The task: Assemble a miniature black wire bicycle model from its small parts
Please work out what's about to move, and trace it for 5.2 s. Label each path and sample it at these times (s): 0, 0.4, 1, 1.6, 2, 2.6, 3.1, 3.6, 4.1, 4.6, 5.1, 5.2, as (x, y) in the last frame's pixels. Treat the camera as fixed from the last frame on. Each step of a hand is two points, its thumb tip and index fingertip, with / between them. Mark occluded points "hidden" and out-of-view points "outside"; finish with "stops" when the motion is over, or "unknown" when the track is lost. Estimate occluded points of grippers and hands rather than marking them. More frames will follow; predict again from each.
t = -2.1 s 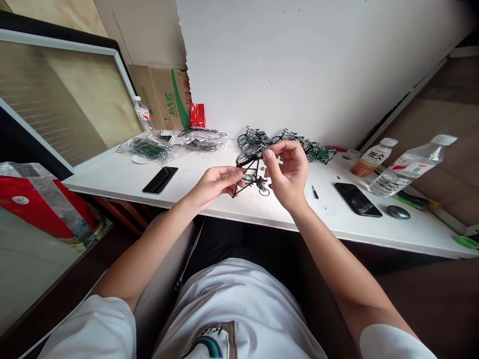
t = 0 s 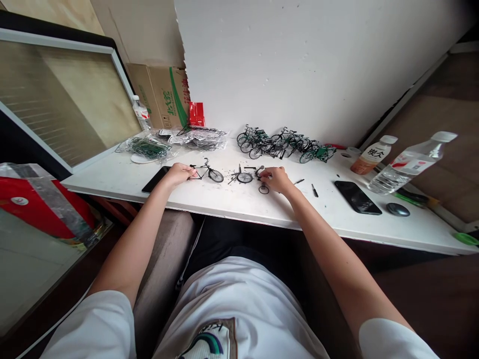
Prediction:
small black bicycle part: hidden hidden hidden hidden hidden (237, 184) (240, 195) (224, 174) (226, 184) (229, 189) stops
left hand: (204, 172)/(197, 174) (199, 177)/(193, 180) (202, 178)/(194, 182) (196, 164)/(186, 168) (202, 165)/(197, 167) (244, 189)/(243, 183) (247, 193)/(245, 191) (231, 172)/(227, 174) (232, 179)/(227, 181) (236, 184)/(230, 186) stops

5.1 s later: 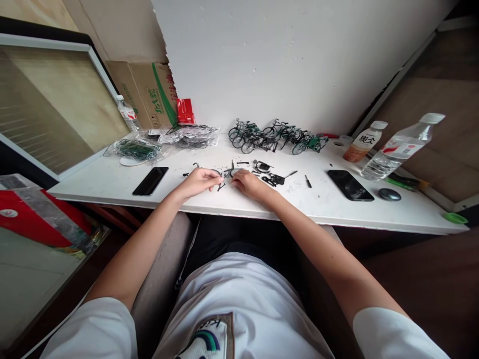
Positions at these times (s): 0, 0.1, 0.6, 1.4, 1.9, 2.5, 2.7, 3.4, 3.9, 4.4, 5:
small black bicycle part: (221, 185) (220, 185) (221, 185) (226, 169) (227, 168) stops
left hand: (226, 180)/(222, 183) (225, 179)/(222, 183) (225, 179)/(222, 181) (233, 172)/(230, 175) (233, 171)/(232, 175) (233, 170)/(233, 172) (234, 170)/(233, 171) (237, 174)/(235, 175) (237, 173)/(235, 180) (236, 172)/(235, 174) (236, 173)/(235, 173)
right hand: (235, 182)/(232, 186) (232, 185)/(232, 188) (234, 185)/(232, 189) (232, 161)/(231, 162) (230, 163)/(229, 163) (232, 161)/(229, 162) (231, 162)/(229, 163) (235, 166)/(231, 169) (236, 166)/(231, 169) (237, 165)/(233, 168) (237, 164)/(235, 167)

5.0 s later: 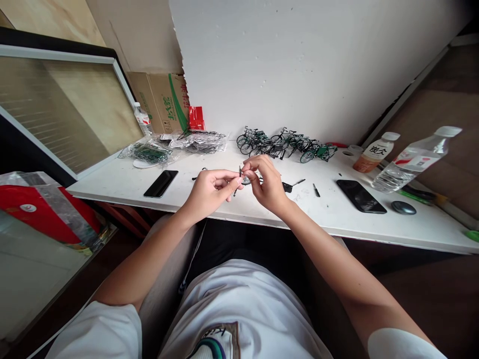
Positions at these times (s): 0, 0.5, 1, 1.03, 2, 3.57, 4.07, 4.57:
small black bicycle part: (241, 175) (241, 175) (241, 176) (241, 175) (242, 178) (240, 193) (239, 192) (235, 188)
small black screwdriver: (299, 182) (299, 182) (299, 182) (299, 182) (299, 182) (300, 183) (295, 153) (246, 170)
right hand: (247, 171)/(244, 174) (246, 172)/(244, 175) (247, 172)/(243, 175) (248, 172)/(244, 175) (243, 172)/(241, 177) (305, 182)/(301, 180) (296, 155)/(294, 153) (250, 168)/(248, 167)

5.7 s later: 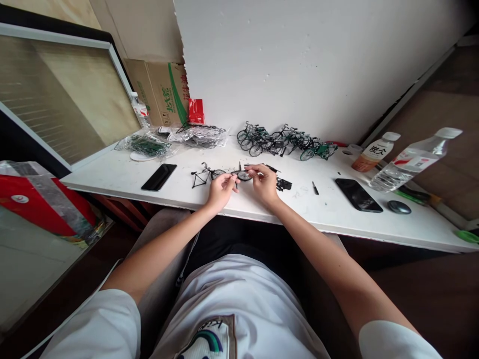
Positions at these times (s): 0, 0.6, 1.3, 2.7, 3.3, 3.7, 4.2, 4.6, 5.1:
left hand: (238, 175)/(236, 178) (238, 175)/(236, 178) (238, 175)/(236, 179) (237, 176)/(239, 178) (238, 177)/(239, 178) (238, 180)/(238, 188) (241, 180)/(240, 185) stops
right hand: (249, 167)/(245, 170) (248, 167)/(245, 170) (247, 168)/(244, 170) (245, 169)/(245, 175) (241, 175)/(242, 178) (237, 179)/(232, 179) (239, 177)/(237, 180) stops

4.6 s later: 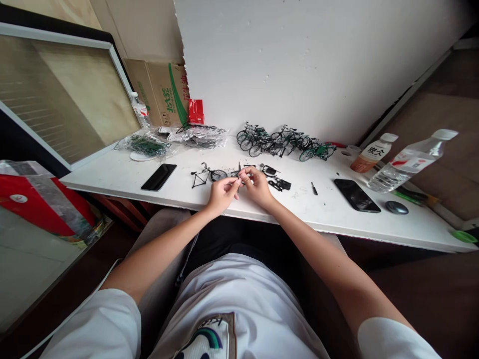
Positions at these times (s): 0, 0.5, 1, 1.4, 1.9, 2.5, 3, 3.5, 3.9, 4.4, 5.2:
left hand: (242, 180)/(241, 183) (240, 179)/(241, 184) (241, 181)/(240, 187) (236, 182)/(235, 189) (241, 185)/(238, 191) (242, 187)/(238, 193) (243, 187)/(240, 192) (242, 184)/(238, 190) (242, 184)/(238, 189) (240, 177)/(236, 185) (239, 176)/(233, 181)
right hand: (241, 172)/(240, 175) (238, 174)/(238, 178) (238, 174)/(239, 179) (236, 176)/(237, 180) (236, 180)/(237, 184) (237, 181)/(236, 183) (236, 181)/(238, 185) (238, 181)/(237, 182) (237, 181)/(237, 181) (236, 178)/(235, 181) (235, 177)/(235, 180)

